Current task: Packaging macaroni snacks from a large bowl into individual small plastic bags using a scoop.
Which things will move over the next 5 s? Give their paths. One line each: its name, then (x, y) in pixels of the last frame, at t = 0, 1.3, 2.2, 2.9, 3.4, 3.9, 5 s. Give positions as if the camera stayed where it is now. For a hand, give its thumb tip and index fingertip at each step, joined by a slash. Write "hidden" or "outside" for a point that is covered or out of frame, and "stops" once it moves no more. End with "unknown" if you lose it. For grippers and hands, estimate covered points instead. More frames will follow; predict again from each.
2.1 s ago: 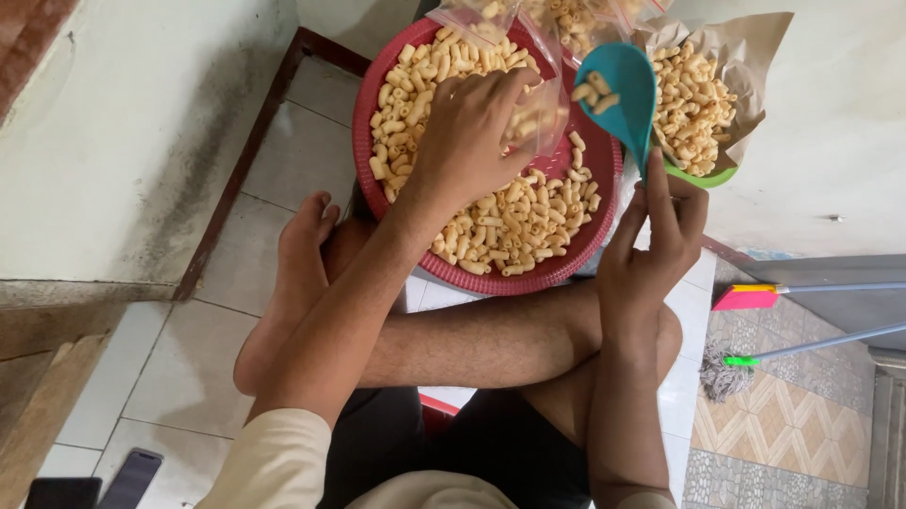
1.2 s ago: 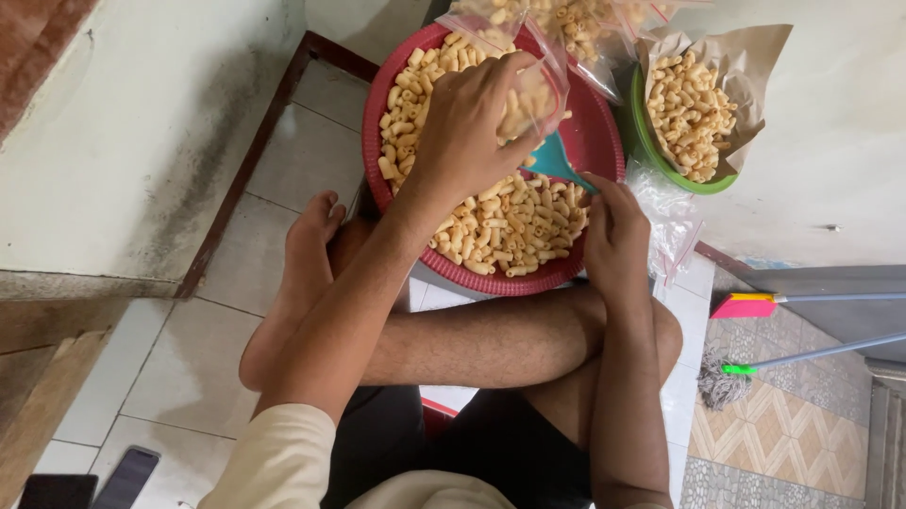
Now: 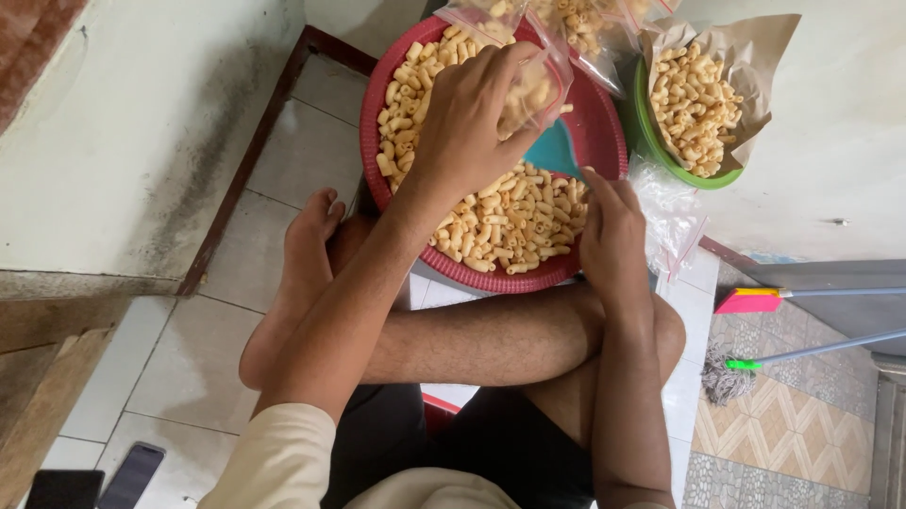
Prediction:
teal plastic scoop: (556, 153) (603, 146) (624, 97) (545, 174) (629, 97) (603, 154) hidden
clear zip bag of macaroni snacks: (532, 91) (535, 95) (541, 112) (536, 98) (537, 110) (540, 92) (560, 143)
left hand: (549, 108)/(537, 57) (543, 112)/(533, 57) (539, 131)/(538, 73) (536, 120)/(535, 53) (545, 136)/(538, 70) (543, 107)/(542, 62) (576, 184)/(553, 108)
right hand: (594, 201)/(586, 172) (620, 203)/(616, 174) (645, 204)/(653, 148) (594, 212)/(575, 187) (650, 205)/(655, 153) (636, 205)/(633, 176) (565, 204)/(576, 185)

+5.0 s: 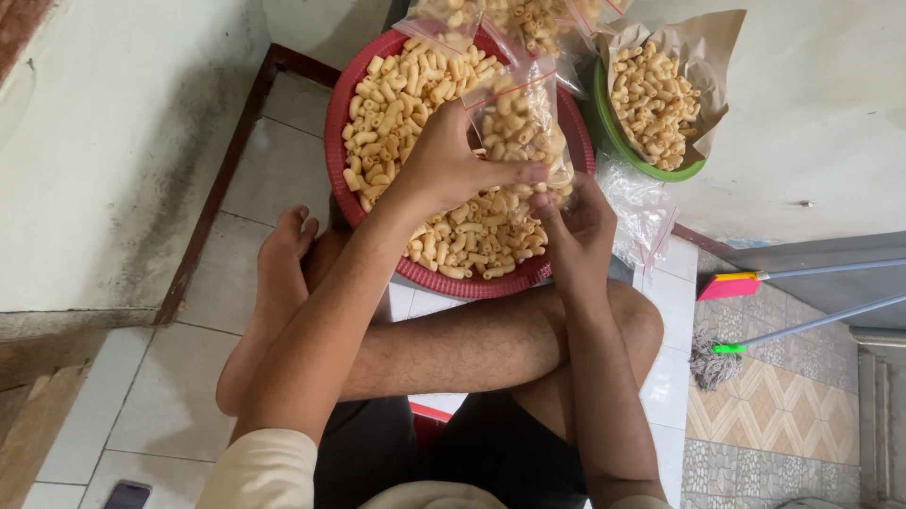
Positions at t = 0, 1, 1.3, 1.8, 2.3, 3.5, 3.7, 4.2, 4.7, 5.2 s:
clear zip bag of macaroni snacks: (525, 139) (541, 172) (540, 163) (534, 183) (536, 189) (518, 205) (535, 202) (535, 208) (526, 204) (520, 208)
left hand: (543, 178)/(517, 104) (523, 177)/(509, 135) (531, 181)/(524, 130) (529, 184)/(528, 138) (536, 187)/(530, 158) (533, 150)/(523, 140) (544, 188)/(522, 126) (534, 184)/(523, 140) (519, 175)/(521, 138) (531, 191)/(524, 130)
right hand: (534, 198)/(544, 179) (569, 181)/(552, 201) (544, 191)/(542, 190) (573, 184)/(548, 175) (567, 185)/(550, 190) (550, 194)/(534, 189) (561, 190)/(547, 193) (547, 191)/(542, 196) (543, 193)/(533, 184) (532, 203)/(530, 187)

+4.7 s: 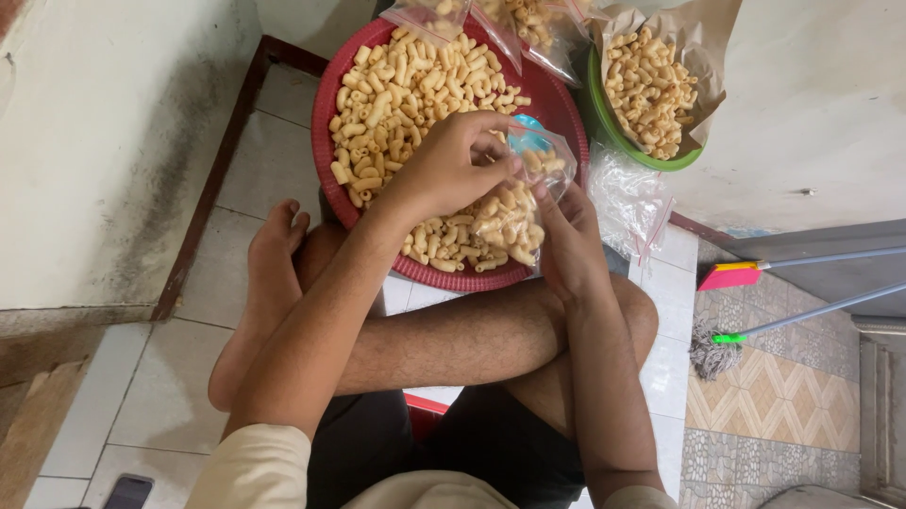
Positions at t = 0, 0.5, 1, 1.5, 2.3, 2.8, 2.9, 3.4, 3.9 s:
clear zip bag of macaroni snacks: (521, 198) (514, 202) (524, 199) (535, 210) (526, 196) (530, 175) (530, 171) (618, 108) outside
left hand: (513, 168)/(514, 130) (525, 184)/(517, 122) (528, 179)/(510, 117) (530, 157)/(511, 116) (541, 155)/(549, 158) (524, 129)/(532, 134) (522, 129)/(529, 132) (506, 114)/(503, 89) (499, 101)/(491, 83)
right hand: (538, 186)/(528, 177) (526, 196)/(524, 180) (546, 186)/(538, 187) (575, 178)/(555, 179) (555, 157)/(560, 153) (590, 166)/(592, 170) (590, 164)/(594, 169) (693, 68)/(690, 68) (740, 25)/(748, 6)

